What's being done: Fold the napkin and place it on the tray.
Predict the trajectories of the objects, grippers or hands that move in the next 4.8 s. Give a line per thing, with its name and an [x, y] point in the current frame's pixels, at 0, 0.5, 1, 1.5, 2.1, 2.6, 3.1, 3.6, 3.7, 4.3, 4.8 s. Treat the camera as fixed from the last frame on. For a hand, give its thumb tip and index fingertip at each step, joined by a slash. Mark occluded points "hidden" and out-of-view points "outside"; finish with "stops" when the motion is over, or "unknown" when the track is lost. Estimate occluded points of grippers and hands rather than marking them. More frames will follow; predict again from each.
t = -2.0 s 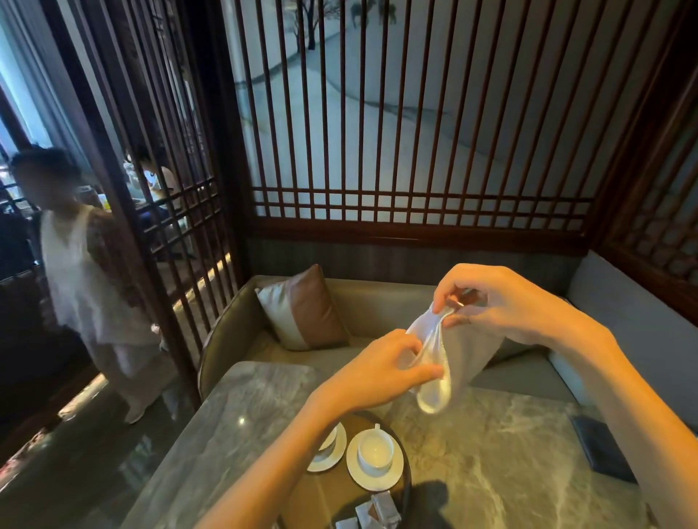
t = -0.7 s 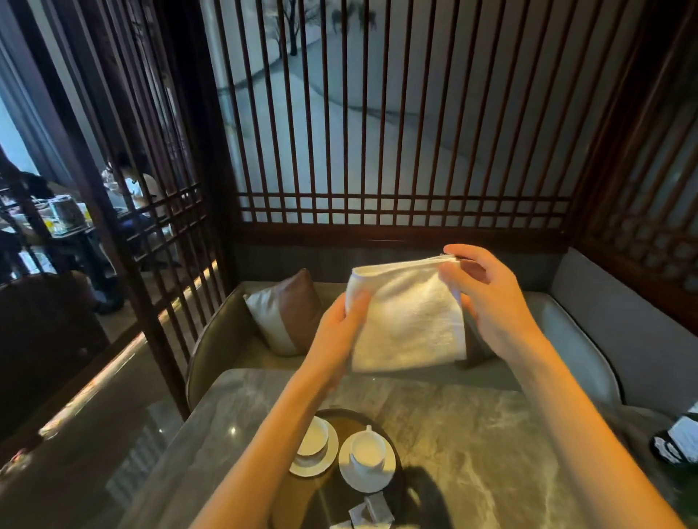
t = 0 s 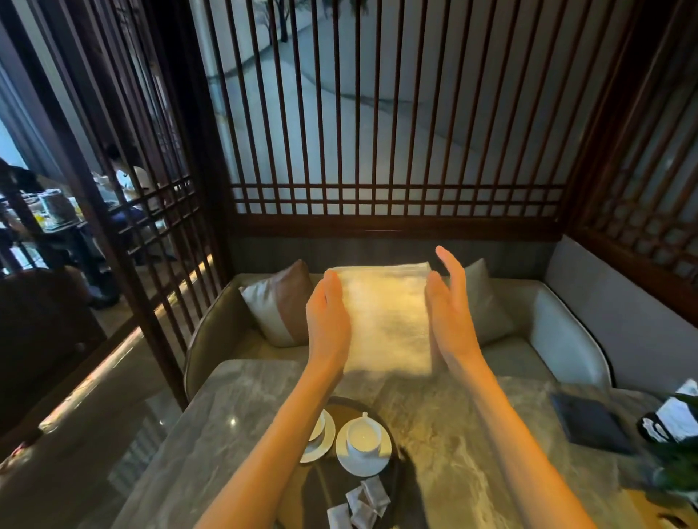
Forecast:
white cloth napkin: [395, 313] [393, 321] [397, 330] [406, 324] [388, 328] [391, 319] [393, 313] [346, 376] [337, 386] [281, 392] [276, 377]

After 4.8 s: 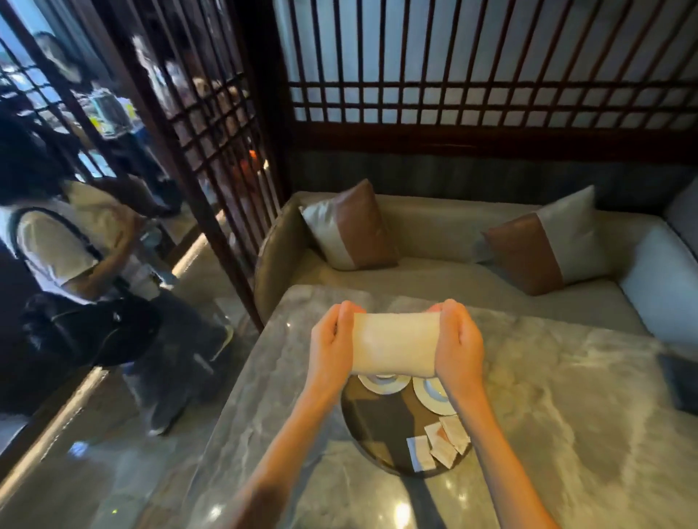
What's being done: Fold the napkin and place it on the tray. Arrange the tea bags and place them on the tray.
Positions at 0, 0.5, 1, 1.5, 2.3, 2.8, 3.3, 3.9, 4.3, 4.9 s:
white cloth napkin: [395, 344] [381, 432] [385, 418] [382, 422] stops
left hand: [351, 305]/[370, 317] [353, 408]/[356, 410] [357, 398]/[359, 405] [353, 395]/[356, 397] [353, 397]/[354, 399] [363, 435]/[366, 406] [363, 441]/[370, 406] [338, 410]/[341, 410] [405, 447]/[409, 459] [433, 445]/[420, 452]
right hand: [447, 306]/[425, 317] [409, 418]/[405, 418] [417, 405]/[408, 414] [408, 415]/[410, 416] [410, 418]/[413, 414] [393, 436]/[402, 422] [391, 447]/[401, 421] [443, 427]/[437, 420] [447, 421]/[458, 423] [435, 443]/[451, 436]

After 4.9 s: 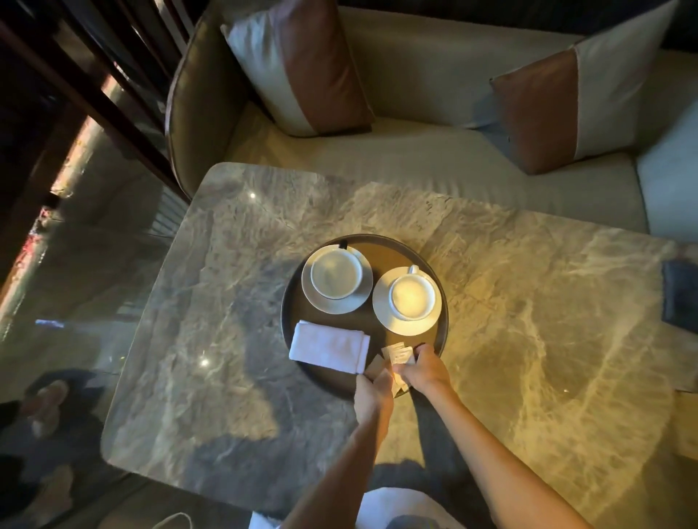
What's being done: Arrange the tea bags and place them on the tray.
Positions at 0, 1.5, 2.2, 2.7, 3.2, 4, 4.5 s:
bunch of paper tea bags: [397, 364] [410, 337] [457, 298] [462, 295] [451, 315] [451, 316] [408, 301]
left hand: [388, 373]/[375, 375] [390, 353]/[376, 356] [395, 327]/[399, 255] [388, 336]/[412, 266] [429, 347]/[501, 333] [352, 323]/[316, 244] [413, 365]/[411, 298]
right hand: [392, 368]/[411, 357] [419, 372]/[432, 327] [497, 329]/[473, 285] [509, 321]/[496, 281] [488, 328]/[481, 282] [487, 362]/[511, 291] [411, 341]/[426, 292]

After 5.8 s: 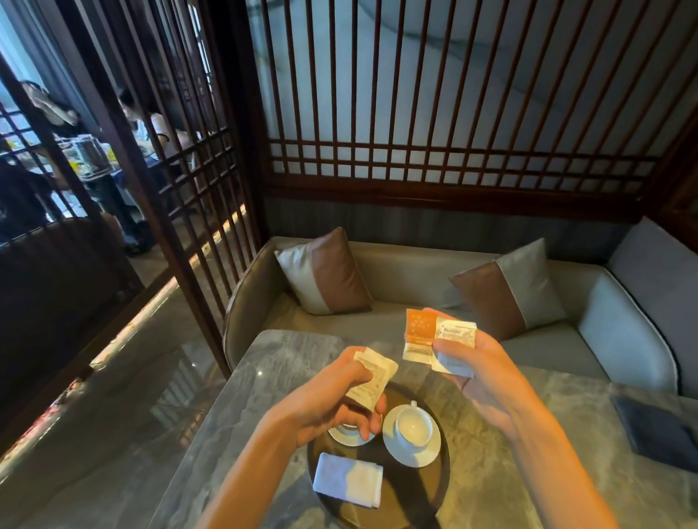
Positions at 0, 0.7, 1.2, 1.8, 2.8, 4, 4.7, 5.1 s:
bunch of paper tea bags: [423, 347] [363, 376] [385, 368] [413, 438] [512, 461] [508, 454] outside [454, 498]
left hand: [372, 374]/[381, 360] [373, 357]/[383, 348] [358, 356]/[354, 345] [415, 478]/[420, 416] [509, 471]/[502, 441] [502, 465]/[499, 455] [479, 510]/[491, 514] [431, 467]/[440, 476]
right hand: [431, 341]/[423, 313] [383, 400]/[359, 381] [395, 370]/[393, 345] [404, 454]/[408, 400] [521, 471]/[531, 444] [513, 468]/[509, 448] outside/[485, 495] [459, 480]/[443, 468]

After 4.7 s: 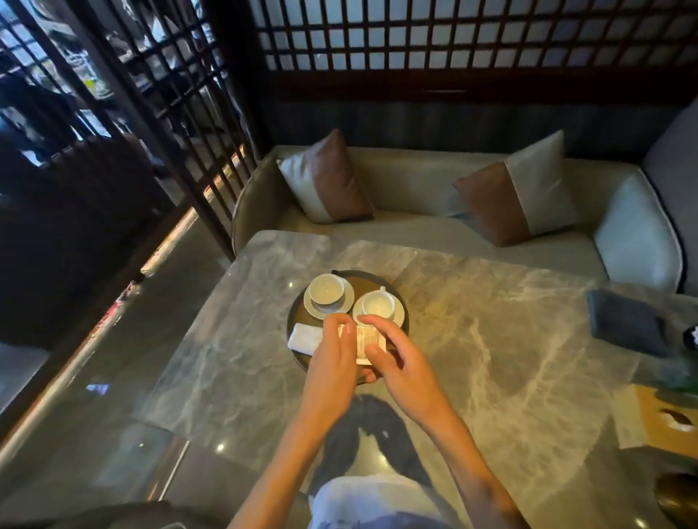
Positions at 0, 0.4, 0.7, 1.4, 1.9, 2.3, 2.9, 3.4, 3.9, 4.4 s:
bunch of paper tea bags: [368, 342] [330, 312] [314, 300] [351, 341] [370, 348] stops
left hand: [350, 322]/[362, 327] [305, 285]/[326, 300] [298, 281]/[314, 286] [349, 339]/[344, 333] [365, 337]/[365, 345] [361, 343]/[359, 344] [358, 345]/[360, 343] [359, 351]/[359, 338] [355, 360]/[365, 345] [344, 346]/[339, 336]
right hand: [369, 344]/[360, 314] [337, 301]/[327, 293] [327, 290]/[319, 283] [364, 345]/[360, 342] [379, 350]/[377, 351] [381, 354]/[375, 354] [383, 356]/[381, 354] [378, 352]/[386, 343] [373, 364]/[371, 353] [372, 360]/[377, 353]

